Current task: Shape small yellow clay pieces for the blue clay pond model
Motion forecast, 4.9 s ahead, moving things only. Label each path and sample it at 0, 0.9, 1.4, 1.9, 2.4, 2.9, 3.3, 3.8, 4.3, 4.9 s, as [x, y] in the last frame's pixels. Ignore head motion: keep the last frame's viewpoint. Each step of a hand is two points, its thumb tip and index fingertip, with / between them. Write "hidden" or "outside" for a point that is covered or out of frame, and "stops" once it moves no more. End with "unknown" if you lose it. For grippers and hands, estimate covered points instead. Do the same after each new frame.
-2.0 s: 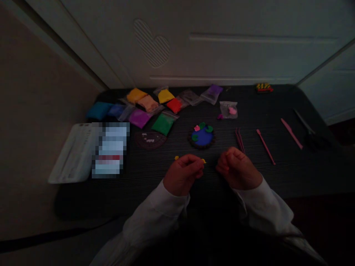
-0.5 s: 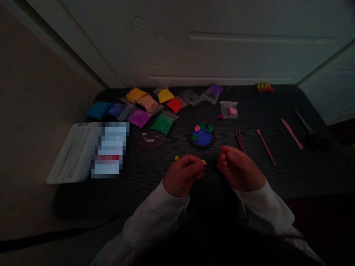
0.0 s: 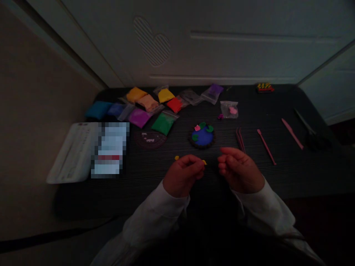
small yellow clay piece: [204, 163] [199, 159] [198, 158] [198, 158] [198, 158] [198, 158] [200, 160] [202, 162] [208, 167] [204, 163]
tiny yellow clay bit: hidden [211, 165] [211, 165] [211, 165] [211, 165] [219, 163] [231, 165] hidden hidden [219, 161]
left hand: [205, 164]/[201, 165] [199, 160]/[196, 162] [198, 160]/[195, 161] [198, 159]/[195, 161] [198, 161]/[195, 162] [199, 160]/[196, 163] [200, 161]/[197, 163] [202, 164]/[199, 164] [207, 171]/[207, 168] [204, 166]/[203, 165]
right hand: [227, 159]/[224, 151] [207, 171]/[205, 153] [225, 175]/[221, 167] [218, 169]/[215, 166] [218, 169]/[213, 162] [222, 165]/[219, 163] [231, 166]/[230, 160] [219, 170]/[221, 168] [212, 175]/[209, 169] [220, 163]/[219, 163]

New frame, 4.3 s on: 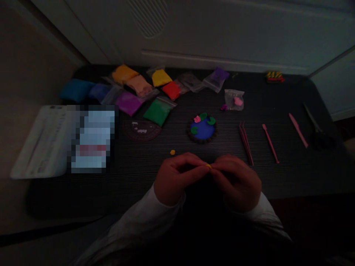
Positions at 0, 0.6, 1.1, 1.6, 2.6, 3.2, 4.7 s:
small yellow clay piece: [209, 166] [205, 161] [219, 174] [217, 169] [204, 162] [200, 158] [201, 159]
left hand: [207, 170]/[208, 168] [204, 164]/[202, 163] [213, 181]/[225, 176] [213, 175]/[219, 170] [202, 167]/[203, 165] [198, 162]/[199, 162] [199, 162]/[199, 161]
right hand: [212, 175]/[210, 169] [223, 162]/[222, 162] [219, 163]/[216, 162] [218, 159]/[213, 151] [224, 160]/[224, 154] [233, 155]/[227, 156] [243, 157]/[237, 167]

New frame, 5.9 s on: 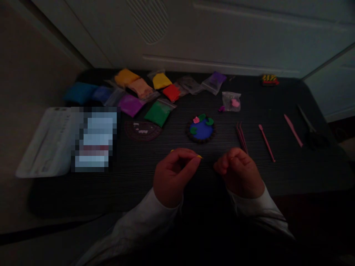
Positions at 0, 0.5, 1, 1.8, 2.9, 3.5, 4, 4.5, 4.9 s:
small yellow clay piece: [200, 157] [200, 157] [203, 160] [201, 158] [194, 156] [160, 154] [178, 155] [195, 170] [193, 170]
tiny yellow clay bit: hidden hidden [228, 158] [222, 160] [212, 155] stops
left hand: [197, 160]/[198, 160] [198, 160]/[198, 160] [204, 165]/[199, 156] [201, 163]/[197, 155] [200, 161]/[192, 152] [164, 157]/[161, 148] [179, 160]/[178, 156] [194, 172]/[195, 172] [188, 172]/[190, 169]
right hand: [233, 160]/[231, 160] [231, 160]/[231, 160] [227, 161]/[227, 157] [220, 162]/[216, 157] [225, 161]/[221, 153] [225, 161]/[221, 154] [221, 162]/[217, 154] [200, 177]/[197, 171] [195, 181]/[190, 169]

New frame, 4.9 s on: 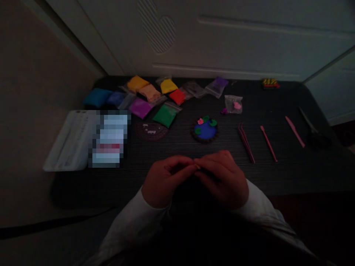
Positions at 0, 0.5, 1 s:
small yellow clay piece: [197, 166] [188, 162] [170, 156]
left hand: [194, 168]/[195, 166] [190, 166]/[189, 163] [172, 160]/[166, 157]
right hand: [200, 176]/[196, 164] [219, 168]/[217, 160] [181, 155]/[178, 153]

